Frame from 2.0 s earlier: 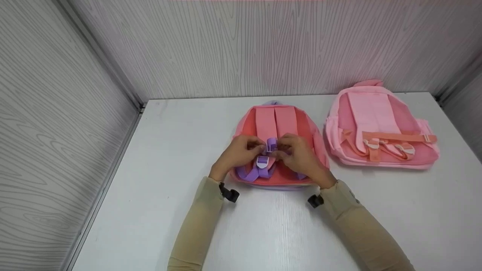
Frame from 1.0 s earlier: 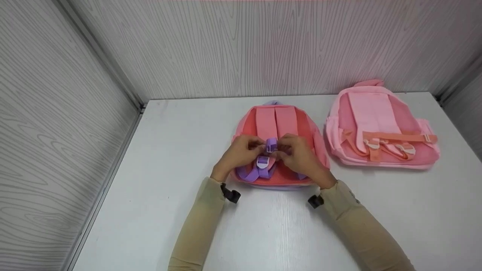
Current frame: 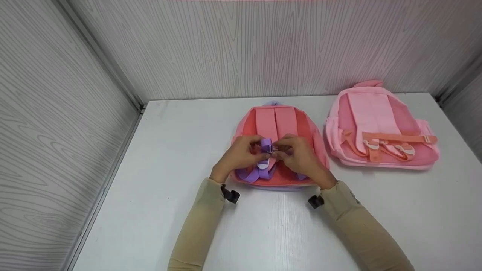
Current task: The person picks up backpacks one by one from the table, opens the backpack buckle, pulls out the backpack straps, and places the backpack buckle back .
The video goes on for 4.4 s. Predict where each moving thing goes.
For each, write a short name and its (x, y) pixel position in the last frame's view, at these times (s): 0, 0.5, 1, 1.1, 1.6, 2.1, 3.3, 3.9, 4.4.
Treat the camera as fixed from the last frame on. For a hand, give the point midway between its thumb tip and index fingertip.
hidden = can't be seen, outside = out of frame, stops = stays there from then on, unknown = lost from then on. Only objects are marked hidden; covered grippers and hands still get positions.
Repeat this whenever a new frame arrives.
purple backpack strap: (267, 143) (265, 142) (265, 143) (266, 142) (264, 142) (268, 140) (286, 143) (293, 142) (296, 144)
right hand: (269, 146) (271, 143) (264, 140) (262, 140) (256, 141) (261, 138) (285, 138) (298, 136) (307, 137)

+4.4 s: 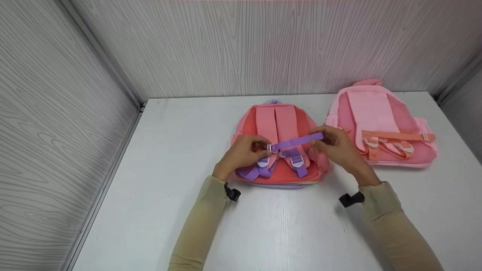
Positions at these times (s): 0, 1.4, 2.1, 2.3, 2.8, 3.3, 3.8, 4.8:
small white strap slider buckle: (270, 148) (274, 148) (279, 148) (281, 147) (289, 147) (294, 146) (298, 146) (308, 146)
left hand: (268, 146) (272, 147) (279, 146) (280, 146) (288, 145) (293, 146) (298, 147) (308, 146)
right hand: (307, 134) (318, 139) stops

